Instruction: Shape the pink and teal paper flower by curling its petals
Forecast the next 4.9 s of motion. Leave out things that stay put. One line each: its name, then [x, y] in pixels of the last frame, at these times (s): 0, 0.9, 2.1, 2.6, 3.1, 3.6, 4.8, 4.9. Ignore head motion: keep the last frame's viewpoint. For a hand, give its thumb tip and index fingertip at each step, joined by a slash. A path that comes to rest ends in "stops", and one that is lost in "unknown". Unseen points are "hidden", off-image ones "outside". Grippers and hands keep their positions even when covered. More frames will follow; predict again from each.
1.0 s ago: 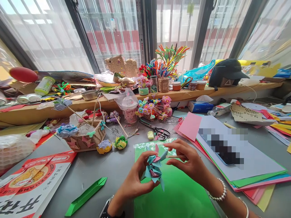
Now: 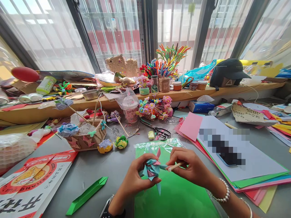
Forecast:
pink and teal paper flower: [153, 170] [153, 170] [155, 170] [154, 172] [155, 172] [157, 150] [151, 156] [151, 155]
wooden stick: [182, 163] [181, 161] [181, 160] [184, 166] [182, 166] [184, 158] [179, 164] [179, 164]
left hand: [160, 181]/[157, 163] [161, 179]/[159, 164] [160, 180]/[160, 163] [157, 178]/[161, 167] [155, 174]/[161, 166] [144, 169]/[154, 150] [150, 156]/[153, 158] [150, 156]/[153, 158]
right hand: [167, 168]/[169, 169] [166, 168]/[167, 167] [166, 166]/[166, 165] [168, 176]/[164, 170] [167, 173]/[165, 169] [170, 156]/[167, 151] [160, 165]/[165, 174] [160, 165]/[164, 174]

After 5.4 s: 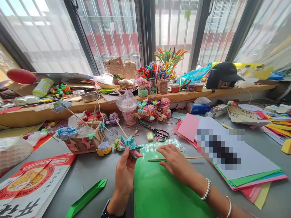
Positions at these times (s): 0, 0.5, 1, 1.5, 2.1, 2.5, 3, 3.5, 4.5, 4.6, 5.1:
pink and teal paper flower: [129, 146] [148, 151] [151, 153] [157, 152] [160, 164] [163, 174] [165, 176] [168, 181] [169, 189] [169, 189] [168, 184]
wooden stick: [176, 159] [174, 150] stops
left hand: [130, 147]/[134, 146] [150, 154]/[152, 150] [154, 156]/[153, 162] [156, 164]/[155, 152] [158, 164]/[160, 161] [160, 164]/[156, 162] [161, 165]/[156, 166] [163, 169]/[158, 167] [165, 177]/[159, 175] [166, 177]/[159, 174] [163, 171]/[159, 171]
right hand: [162, 160]/[156, 153] [162, 158]/[156, 159] [164, 162]/[158, 162] [164, 159]/[165, 169] [163, 161]/[162, 160] [162, 163]/[162, 164] [161, 163]/[164, 163] [161, 166]/[165, 167] [163, 172]/[165, 174] [163, 172]/[165, 174] [162, 168]/[166, 169]

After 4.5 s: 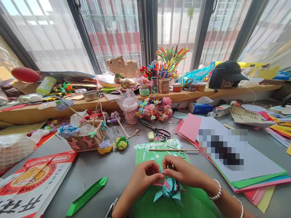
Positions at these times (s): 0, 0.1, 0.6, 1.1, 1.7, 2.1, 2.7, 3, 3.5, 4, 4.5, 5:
pink and teal paper flower: [169, 189] [169, 189] [168, 184] [167, 182] [167, 182] [168, 184] [169, 184] [168, 185] [166, 181] stops
left hand: [166, 177]/[159, 175] [166, 177]/[159, 174] [163, 171]/[160, 170] [162, 168]/[159, 166] [162, 167]/[159, 166] [164, 173]/[159, 172] [165, 174]/[159, 173] [165, 174]/[159, 173] [163, 170]/[159, 171] [164, 172]/[159, 173] stops
right hand: [164, 172]/[165, 174] [163, 172]/[165, 174] [163, 168]/[166, 169] [162, 167]/[165, 167] [162, 166]/[165, 167] [162, 170]/[165, 171] [164, 173]/[165, 172] [163, 172]/[165, 172] [164, 169]/[165, 169] [163, 170]/[166, 171] stops

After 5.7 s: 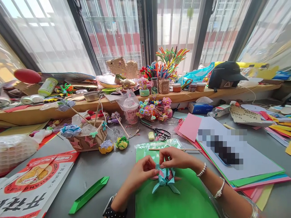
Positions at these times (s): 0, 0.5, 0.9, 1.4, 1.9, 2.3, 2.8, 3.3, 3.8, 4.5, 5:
pink and teal paper flower: [165, 178] [166, 177] [166, 175] [164, 171] [162, 166] [159, 165] stops
left hand: [163, 172]/[154, 169] [163, 170]/[155, 170] [161, 168]/[159, 168] [157, 164]/[158, 169] [153, 165]/[158, 164] [151, 164]/[156, 162] [150, 166]/[158, 163] [151, 163]/[156, 161] [151, 162]/[157, 160] [150, 162]/[155, 164] [149, 165]/[156, 163]
right hand: [162, 168]/[162, 167] [163, 167]/[162, 166] [164, 164]/[162, 166] [164, 164]/[162, 165] [163, 162]/[161, 163] [161, 161]/[161, 165] [160, 160]/[159, 162] stops

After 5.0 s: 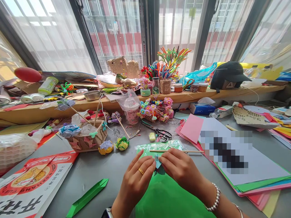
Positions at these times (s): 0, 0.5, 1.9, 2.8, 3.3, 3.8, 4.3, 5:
pink and teal paper flower: [159, 166] [158, 166] [158, 177] [157, 153] [159, 150] [157, 151] [159, 151] [159, 152]
left hand: [150, 167]/[158, 166] [151, 165]/[157, 167] [154, 161]/[152, 164] [153, 167]/[159, 166] [154, 167]/[158, 166] [155, 167]/[159, 168] [157, 168]/[161, 169] [155, 160]/[153, 158]
right hand: [162, 162]/[159, 164] [163, 163]/[158, 162] [162, 165]/[159, 168] [163, 156]/[163, 160] stops

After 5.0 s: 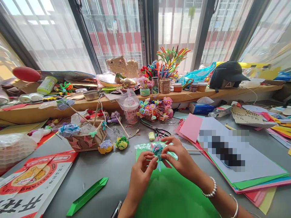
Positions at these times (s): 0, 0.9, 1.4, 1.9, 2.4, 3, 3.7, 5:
pink and teal paper flower: [158, 151] [150, 154] [144, 150] [150, 153] [152, 156] [152, 155] [155, 152] [153, 153]
wooden stick: [190, 150] [174, 150] [174, 145] [169, 146] [168, 153] [169, 155] [176, 155] [172, 159]
left hand: [154, 159]/[153, 157] [156, 159]/[156, 149] [146, 151]/[149, 152] [156, 155]/[154, 148] [159, 158]/[150, 143] [157, 160]/[147, 144] [150, 163]/[156, 156] [150, 163]/[157, 160]
right hand: [162, 155]/[163, 158] [176, 150]/[174, 149] [178, 144]/[174, 146] [169, 147]/[163, 147] [164, 153]/[160, 153] [163, 156]/[159, 155] [163, 157]/[158, 158] [158, 161]/[158, 164]

